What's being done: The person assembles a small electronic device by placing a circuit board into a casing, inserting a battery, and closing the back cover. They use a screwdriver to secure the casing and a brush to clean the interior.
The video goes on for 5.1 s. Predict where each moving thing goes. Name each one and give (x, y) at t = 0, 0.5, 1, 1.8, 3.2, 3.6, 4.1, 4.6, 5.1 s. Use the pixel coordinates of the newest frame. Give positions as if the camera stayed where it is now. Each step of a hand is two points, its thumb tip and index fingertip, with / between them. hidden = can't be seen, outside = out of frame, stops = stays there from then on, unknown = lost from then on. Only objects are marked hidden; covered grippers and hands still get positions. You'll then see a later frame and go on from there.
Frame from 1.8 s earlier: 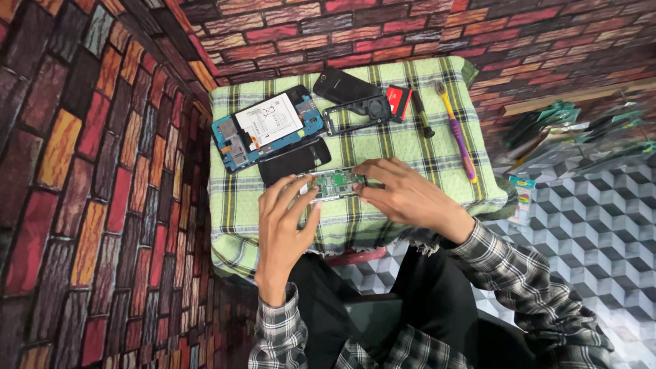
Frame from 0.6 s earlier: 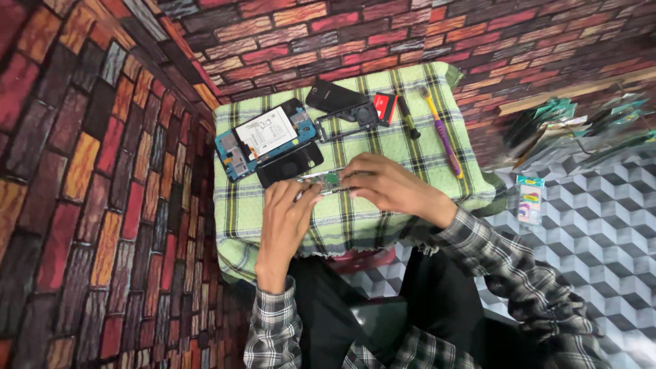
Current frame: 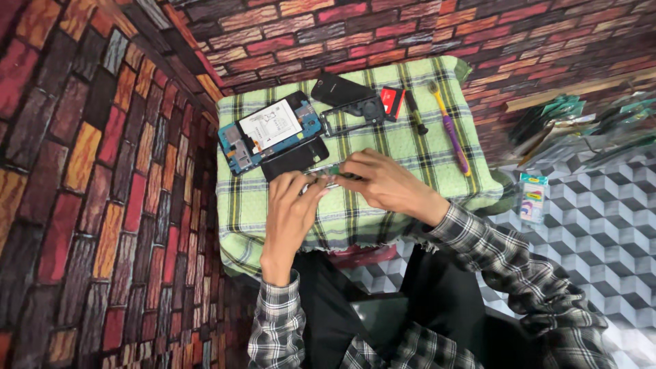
keypad phone body with green circuit board: (328, 177) (321, 170) (326, 159) (326, 178) (318, 188) (316, 195) stops
black phone casing frame: (353, 116) (353, 116) (353, 116) (353, 116) (353, 116) (353, 116) (359, 115) (359, 116) (348, 141)
left hand: (326, 192)/(324, 178) (329, 187)/(325, 171) (319, 169)/(317, 162) (330, 185)/(327, 169) (344, 190)/(335, 169) (341, 182)/(329, 156) (314, 168)/(321, 153) (314, 169)/(317, 153) (349, 171)/(334, 146)
right hand: (363, 189)/(336, 178) (366, 176)/(344, 165) (353, 156)/(344, 150) (363, 173)/(347, 167) (411, 134)/(405, 125) (391, 131)/(379, 104) (382, 129)/(368, 91) (387, 129)/(385, 88) (375, 152)/(368, 115)

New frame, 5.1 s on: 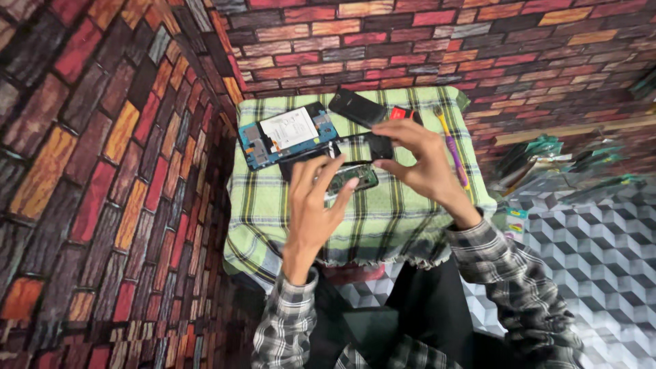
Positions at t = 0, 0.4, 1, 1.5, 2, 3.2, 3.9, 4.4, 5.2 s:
keypad phone body with green circuit board: (350, 179) (350, 179) (350, 179) (350, 179) (354, 176) (349, 171) (353, 168) (352, 173) (355, 167)
black phone casing frame: (361, 150) (345, 151) (342, 176) (344, 184) (346, 183) (344, 186) (343, 187) (340, 188) (334, 171)
left hand: (353, 182)/(343, 156) (343, 178)/(336, 157) (325, 178)/(327, 168) (325, 182)/(320, 168) (328, 202)/(318, 176) (325, 209)/(316, 188) (320, 209)/(311, 189) (320, 212)/(308, 192) (312, 183)/(311, 168)
right hand: (377, 167)/(375, 132) (352, 191)/(330, 168) (355, 192)/(341, 160) (356, 201)/(340, 168) (357, 202)/(341, 169) (372, 200)/(362, 178) (366, 200)/(353, 172) (356, 206)/(350, 177) (355, 177)/(344, 164)

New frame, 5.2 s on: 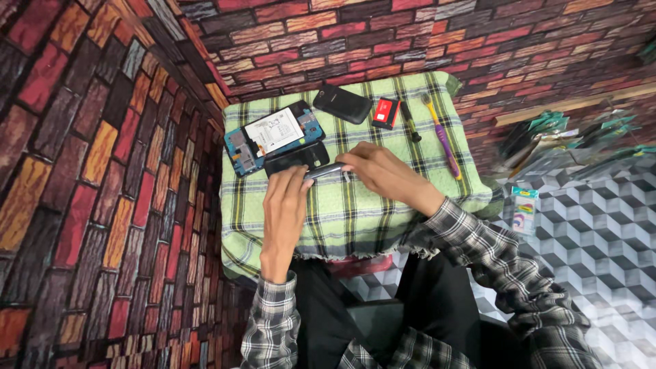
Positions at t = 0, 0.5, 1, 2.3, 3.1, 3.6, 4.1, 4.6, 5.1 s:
keypad phone body with green circuit board: (327, 172) (329, 173) (331, 169) (344, 169) (333, 188) (341, 177) (349, 174) (349, 169) (346, 177)
black phone casing frame: (326, 168) (327, 169) (330, 165) (341, 158) (333, 186) (340, 174) (348, 171) (347, 166) (346, 174)
left hand: (308, 181)/(305, 166) (306, 185)/(307, 171) (306, 182)/(305, 169) (322, 186)/(326, 183) (323, 198)/(320, 181) (332, 185)/(326, 168) (338, 180)/(338, 166) (342, 176)/(340, 163) (338, 182)/(336, 169)
right hand: (351, 171)/(339, 158) (345, 172)/(341, 158) (352, 167)/(342, 148) (372, 138)/(354, 147) (337, 198)/(326, 175) (350, 176)/(344, 167) (355, 175)/(346, 161) (363, 162)/(358, 155) (352, 177)/(343, 163)

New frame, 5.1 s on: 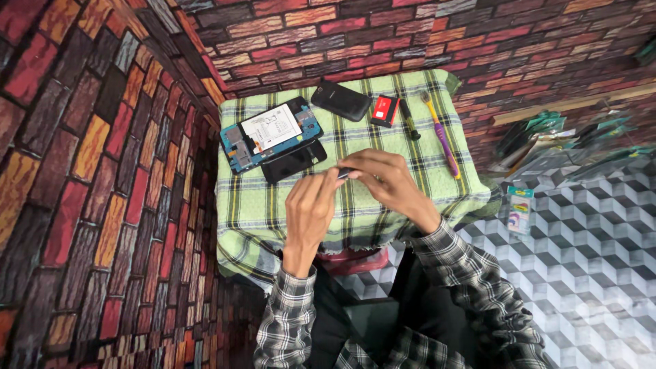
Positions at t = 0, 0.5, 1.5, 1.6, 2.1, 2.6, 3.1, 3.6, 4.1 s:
keypad phone body with green circuit board: (343, 175) (339, 171) (328, 187) (328, 188) (327, 175) (317, 160) (327, 144) (331, 159) (328, 185)
black phone casing frame: (343, 172) (337, 167) (327, 184) (327, 185) (325, 166) (327, 163) (329, 160) (331, 157) (328, 183)
left hand: (336, 180)/(334, 167) (324, 180)/(321, 160) (317, 196)/(314, 184) (318, 195)/(315, 182) (315, 191)/(305, 174) (298, 157)/(297, 140) (333, 166)/(327, 156) (310, 182)/(310, 165) (314, 197)/(321, 178)
right hand: (350, 176)/(341, 161) (355, 162)/(351, 154) (347, 183)/(339, 171) (348, 182)/(341, 171) (342, 166)/(336, 157) (334, 166)/(322, 152) (342, 154)/(333, 150) (343, 167)/(346, 127) (337, 197)/(332, 178)

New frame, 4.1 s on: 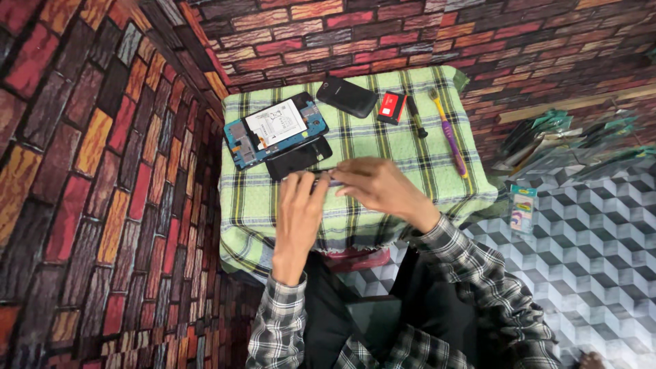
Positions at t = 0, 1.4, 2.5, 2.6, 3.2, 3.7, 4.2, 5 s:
keypad phone body with green circuit board: (331, 181) (330, 193) (339, 196) (339, 196) (339, 201) (325, 194) stops
black phone casing frame: (331, 179) (329, 191) (339, 194) (339, 194) (339, 200) (324, 192) stops
left hand: (317, 194)/(324, 174) (320, 203)/(322, 181) (327, 201)/(326, 186) (326, 201)/(326, 188) (328, 204)/(329, 189) (332, 202)/(326, 188) (326, 203)/(324, 191) (311, 207)/(310, 191)
right hand: (340, 194)/(335, 175) (345, 195)/(341, 180) (347, 195)/(340, 183) (349, 194)/(337, 182) (354, 197)/(337, 185) (341, 206)/(334, 189) (342, 207)/(336, 185) (342, 196)/(335, 181)

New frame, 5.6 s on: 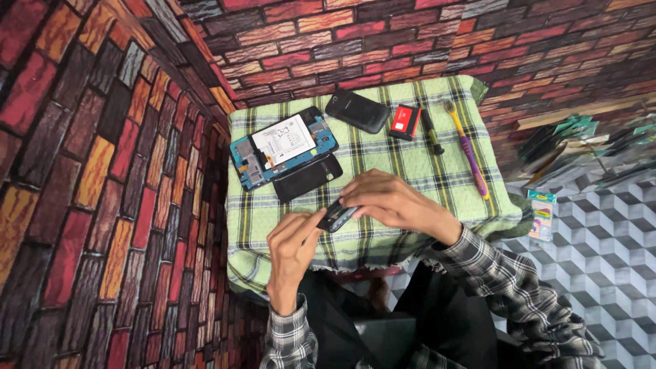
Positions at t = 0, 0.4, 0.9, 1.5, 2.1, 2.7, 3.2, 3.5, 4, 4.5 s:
keypad phone body with green circuit board: (340, 215) (335, 207) (332, 204) (327, 200) (330, 201) (338, 200) (343, 204) (341, 204) (338, 204) (329, 200)
black phone casing frame: (337, 214) (333, 207) (331, 204) (326, 200) (329, 203) (337, 202) (342, 206) (341, 206) (336, 205) (327, 201)
left hand: (321, 227)/(321, 208) (332, 226)/(328, 208) (326, 222)/(321, 209) (324, 217)/(317, 204) (334, 213)/(317, 191) (344, 213)/(327, 187) (346, 215)/(333, 189) (345, 216)/(331, 191) (342, 217)/(331, 188) (334, 210)/(322, 183)
right hand: (356, 218)/(344, 203) (352, 221)/(348, 207) (345, 211)/(342, 194) (338, 205)/(337, 189) (360, 206)/(329, 196) (354, 212)/(337, 193) (356, 216)/(343, 194) (356, 220)/(347, 201) (352, 231)/(345, 204) (340, 220)/(335, 202)

